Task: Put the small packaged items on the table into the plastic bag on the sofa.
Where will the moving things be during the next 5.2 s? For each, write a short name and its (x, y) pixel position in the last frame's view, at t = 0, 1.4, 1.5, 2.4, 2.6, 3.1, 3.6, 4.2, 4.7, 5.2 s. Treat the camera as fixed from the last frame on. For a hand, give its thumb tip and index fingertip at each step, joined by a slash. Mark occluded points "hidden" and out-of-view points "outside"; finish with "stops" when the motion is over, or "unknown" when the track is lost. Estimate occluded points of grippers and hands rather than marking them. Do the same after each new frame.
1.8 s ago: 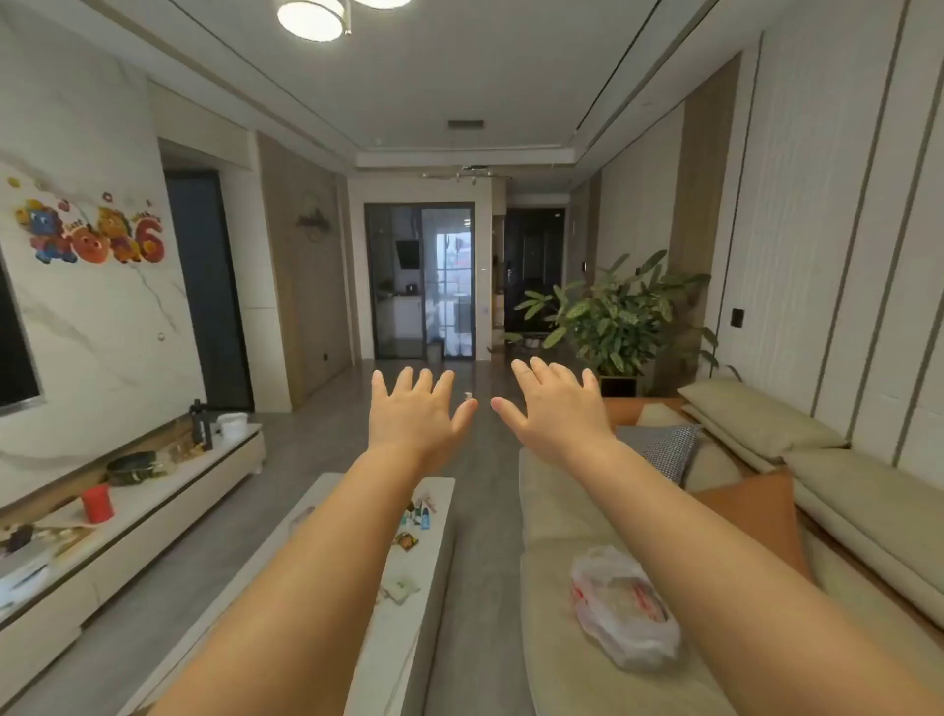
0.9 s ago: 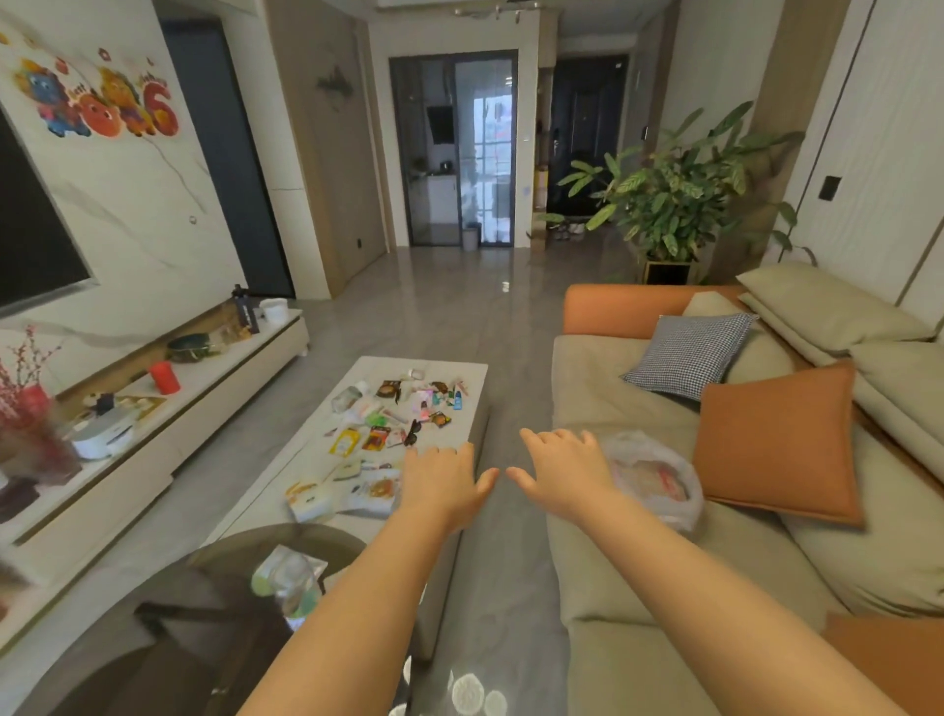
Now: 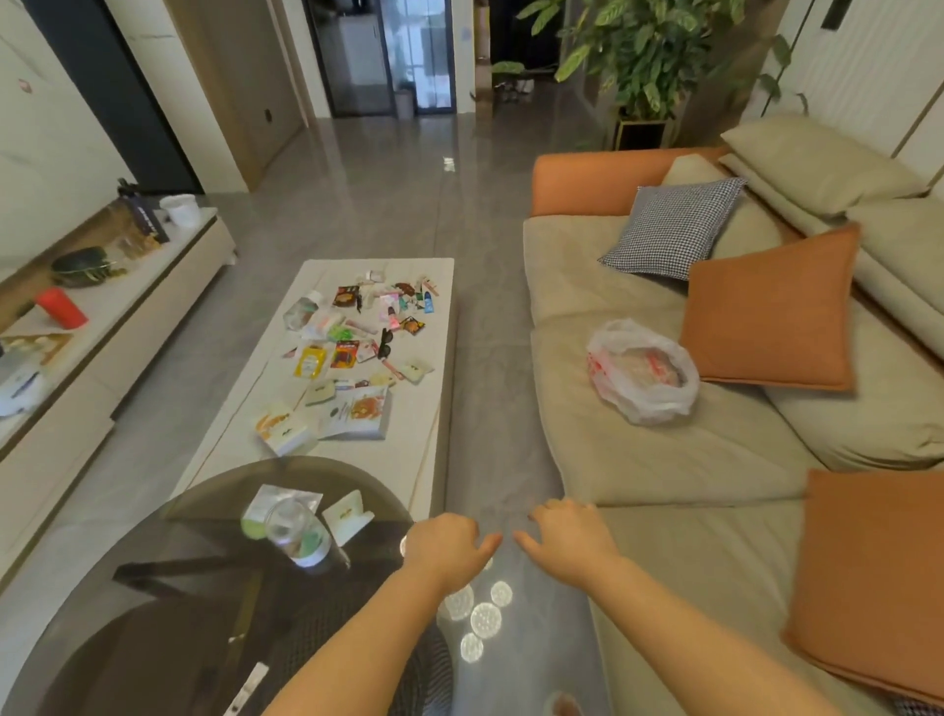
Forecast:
left hand: (499, 529)/(466, 554) (474, 386)/(457, 405) (471, 378)/(455, 397) (480, 299)/(471, 312) (471, 280)/(464, 292) (457, 243)/(451, 255) (459, 212)/(455, 223) (446, 192)/(442, 204) (413, 196)/(412, 208) (418, 204)/(422, 216)
right hand: (515, 525)/(533, 514) (505, 381)/(515, 389) (503, 371)/(513, 378) (508, 292)/(511, 297) (502, 275)/(507, 280) (483, 242)/(488, 248) (482, 205)/(486, 211) (456, 182)/(459, 187) (423, 180)/(423, 184) (414, 194)/(410, 202)

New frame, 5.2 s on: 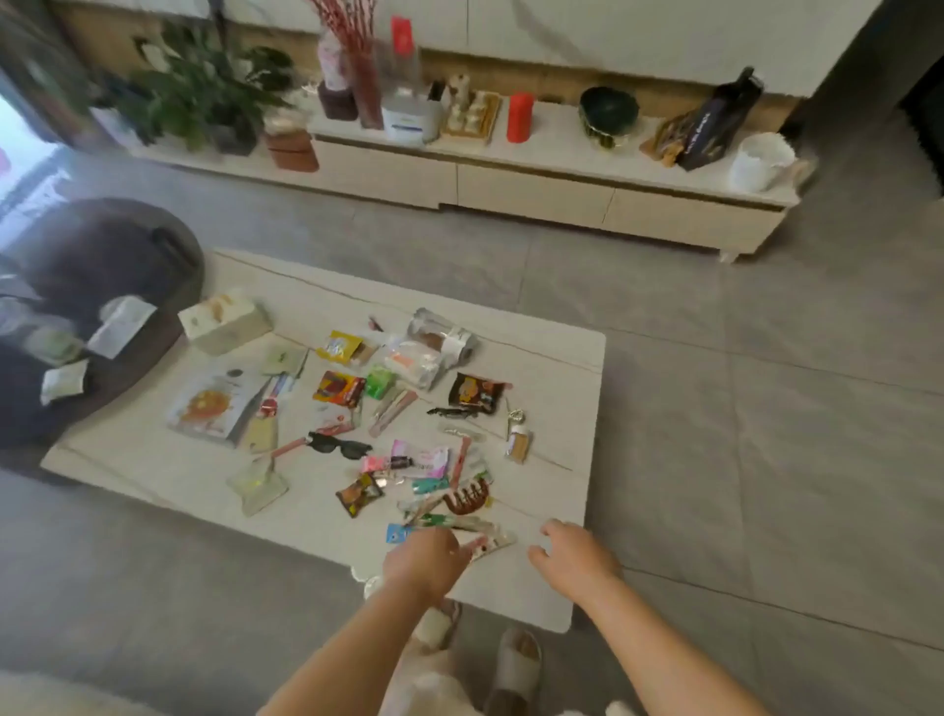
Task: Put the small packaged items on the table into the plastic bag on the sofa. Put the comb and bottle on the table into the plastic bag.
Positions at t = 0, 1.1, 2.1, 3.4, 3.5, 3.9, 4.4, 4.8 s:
pink and clear stick sachets: (474, 545) (474, 545) (433, 508) (332, 499) (300, 514) (114, 656) outside outside
clear printed stick sachets: (493, 542) (493, 542) (465, 519) (375, 485) (340, 490) (150, 608) outside outside
left hand: (475, 540)/(459, 548) (449, 545)/(455, 535) (419, 512)/(417, 512) (338, 506)/(348, 513) (307, 517)/(316, 528) (134, 657)/(145, 653) outside outside
right hand: (531, 536)/(541, 524) (492, 542)/(485, 521) (470, 517)/(470, 507) (373, 500)/(371, 489) (338, 509)/(334, 494) (148, 633)/(151, 622) outside outside

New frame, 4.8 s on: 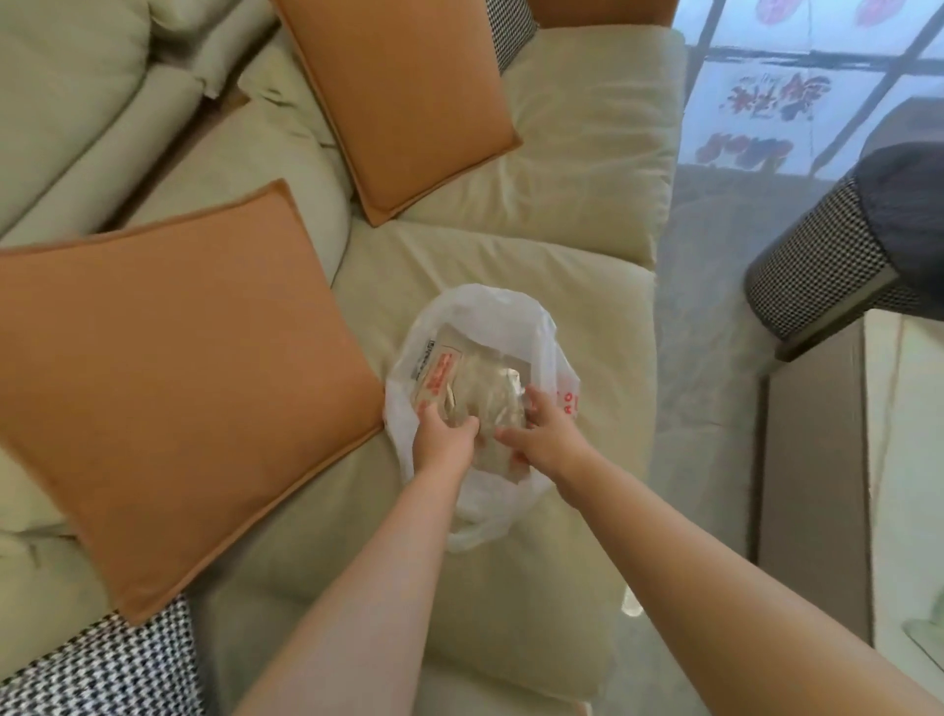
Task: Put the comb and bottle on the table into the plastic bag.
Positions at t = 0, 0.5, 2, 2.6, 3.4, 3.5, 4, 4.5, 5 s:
brown wide-tooth comb: outside outside outside outside outside outside outside (700, 598) (473, 457)
small bottle with white cap: outside outside outside outside outside outside outside (852, 678) (546, 468)
left hand: (474, 415)/(446, 398) (533, 459)/(528, 452) outside outside outside outside outside (763, 662)/(749, 661) (478, 473)/(475, 471)
right hand: (492, 430)/(513, 390) (558, 481)/(561, 463) outside outside outside outside outside outside/(906, 708) (545, 478)/(552, 469)

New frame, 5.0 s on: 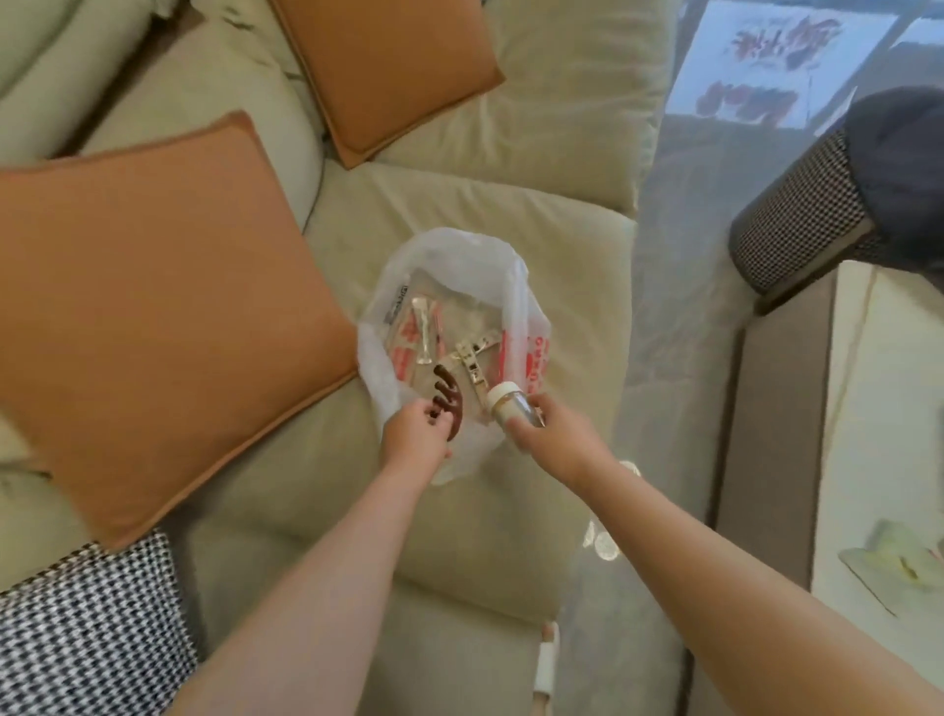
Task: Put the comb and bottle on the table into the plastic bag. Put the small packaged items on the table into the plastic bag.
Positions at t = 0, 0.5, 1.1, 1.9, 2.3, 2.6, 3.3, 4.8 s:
brown wide-tooth comb: (447, 400) (403, 357) (403, 357) hidden hidden hidden hidden hidden
small bottle with white cap: (513, 407) (453, 378) stops
blue tube: outside outside outside outside outside outside outside (848, 604)
small black and orange snack packet: outside outside outside outside outside outside outside (800, 610)
left hand: (445, 409)/(443, 408) (436, 375)/(432, 363) (608, 494)/(594, 490) outside outside outside outside (920, 671)/(870, 636)
right hand: (506, 410)/(515, 404) (482, 396)/(489, 373) (667, 514)/(670, 513) outside outside outside outside outside

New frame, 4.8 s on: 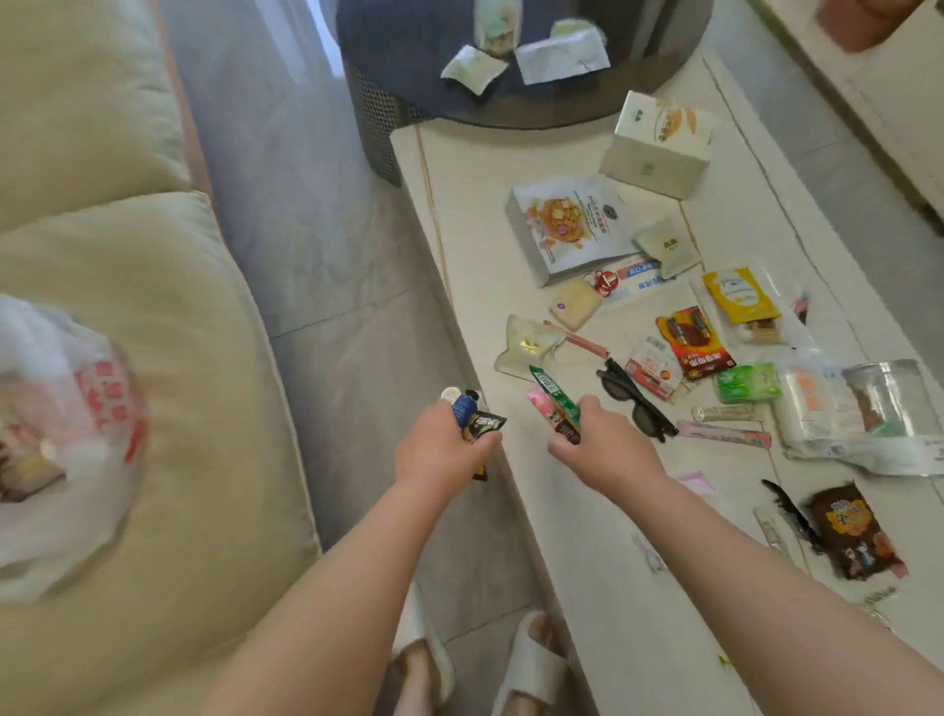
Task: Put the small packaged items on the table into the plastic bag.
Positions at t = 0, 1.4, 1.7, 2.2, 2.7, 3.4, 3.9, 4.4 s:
blue tube: (465, 409) outside outside stops
small black and orange snack packet: (482, 431) hidden (26, 490) stops
green stick packet: (556, 396) (23, 397) (23, 397) (23, 397) hidden hidden hidden hidden
pink tube with dark cap: (552, 413) (24, 436) (24, 436) (24, 436) hidden hidden hidden hidden
flat packet with white barcode back: (743, 605) (743, 605) (743, 605) (743, 605) (743, 605) (743, 605) (741, 597) (768, 621)
small coiled white cable: (663, 557) (663, 557) (663, 557) (663, 557) (663, 557) (663, 557) (669, 566) (668, 578)
left hand: (496, 426)/(460, 426) outside outside/(7, 464) (236, 481)/(235, 477) (522, 544)/(497, 531) (725, 608)/(691, 581) (669, 554)/(666, 528) (660, 564)/(659, 552)
right hand: (554, 430)/(577, 423) outside (55, 446)/(81, 412) (295, 469)/(315, 445) (579, 555)/(593, 528) (776, 676)/(779, 663) (738, 597)/(788, 596) (786, 625)/(790, 628)

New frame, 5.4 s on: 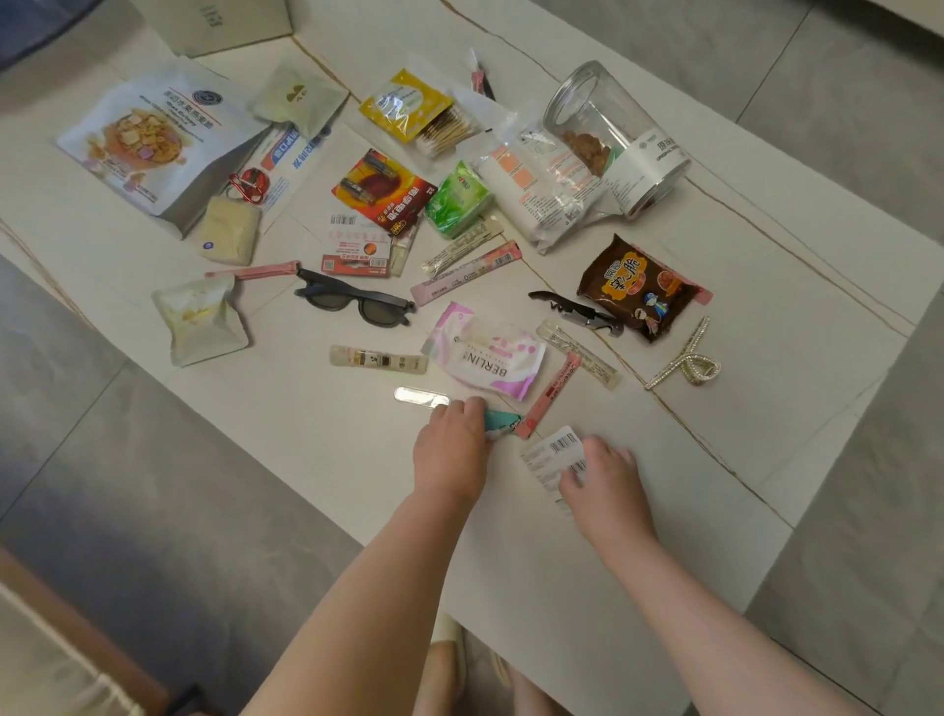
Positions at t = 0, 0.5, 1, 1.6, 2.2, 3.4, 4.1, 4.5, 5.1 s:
flat packet with white barcode back: (556, 462) (558, 466) (553, 462) (522, 448) (92, 418) outside outside outside hidden
small teal packaged item: (500, 421) (500, 420) (488, 424) (427, 419) outside outside outside outside hidden
left hand: (490, 424)/(482, 405) (485, 427)/(476, 415) (478, 438)/(470, 425) (415, 438)/(409, 439) outside outside outside outside (115, 511)/(142, 489)
right hand: (573, 461)/(578, 457) (567, 459)/(582, 454) (560, 458)/(573, 454) (522, 448)/(527, 433) outside outside outside outside (236, 463)/(288, 423)

